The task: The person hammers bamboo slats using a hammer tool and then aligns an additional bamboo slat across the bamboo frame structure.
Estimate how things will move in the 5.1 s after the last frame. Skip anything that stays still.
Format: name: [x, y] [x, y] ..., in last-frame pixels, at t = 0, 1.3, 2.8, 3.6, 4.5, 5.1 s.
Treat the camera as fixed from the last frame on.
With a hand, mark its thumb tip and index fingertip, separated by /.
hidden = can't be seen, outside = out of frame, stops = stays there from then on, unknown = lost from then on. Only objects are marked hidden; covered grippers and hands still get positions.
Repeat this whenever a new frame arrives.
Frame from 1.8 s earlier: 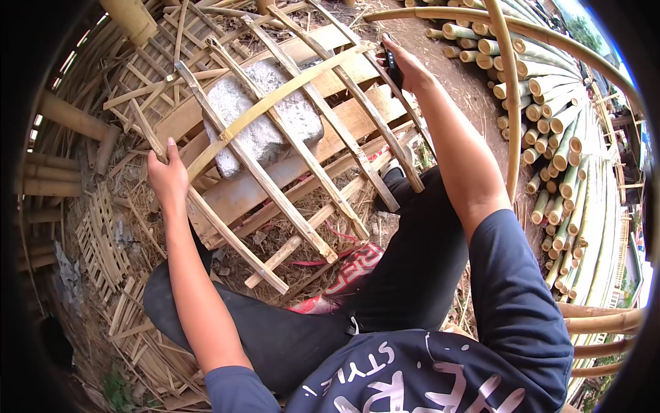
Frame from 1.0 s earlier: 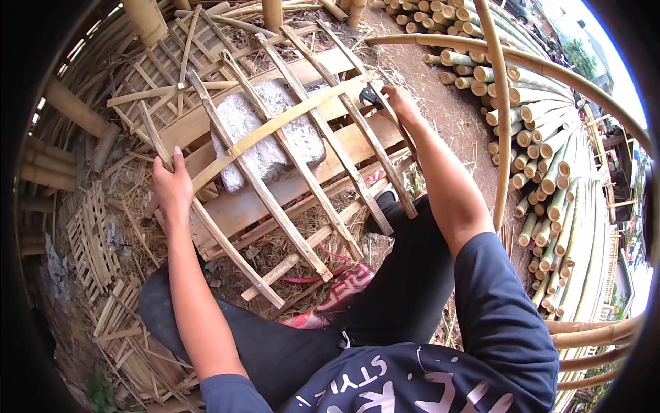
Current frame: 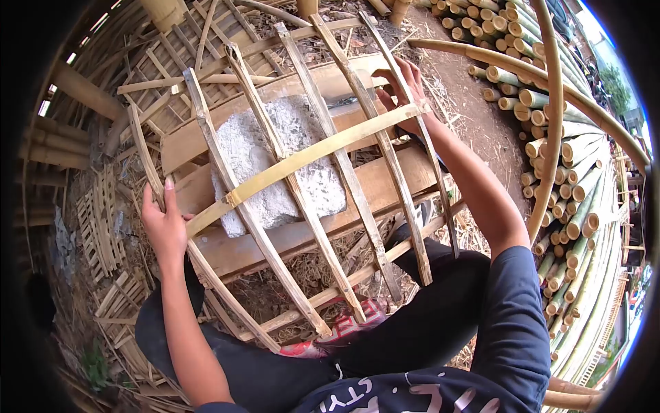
right hand: [380, 92]/[375, 72] [359, 107]/[361, 95] [355, 100]/[358, 85] [358, 94]/[362, 86] [355, 105]/[359, 92] [359, 101]/[362, 91]

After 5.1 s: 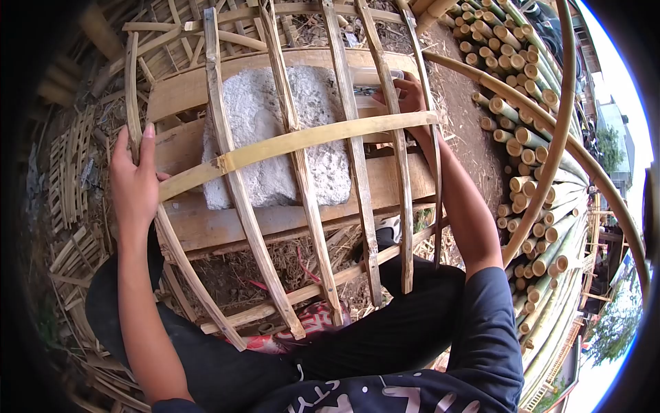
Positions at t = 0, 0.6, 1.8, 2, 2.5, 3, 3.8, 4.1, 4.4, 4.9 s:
bamboo slat frame: [320, 134] [321, 135] [317, 134] [321, 134] [311, 139] [411, 145] [424, 254] [409, 191] [403, 176] [375, 191]
left hand: [149, 124]/[141, 122] [149, 124]/[144, 123] [155, 124]/[150, 128] [154, 116]/[151, 122] [154, 117]/[137, 111] [99, 76]/[100, 66] [110, 108]/[107, 80] [193, 67]/[191, 62] [233, 67]/[226, 68] [209, 92]/[205, 83]
right hand: [374, 95]/[380, 86] [375, 94]/[389, 89] [440, 82]/[436, 86] [462, 92]/[457, 97] [461, 114]/[453, 120] [578, 164]/[569, 165] [559, 254]/[549, 251] [537, 209]/[527, 214] [526, 199]/[521, 204] [513, 206]/[510, 212]

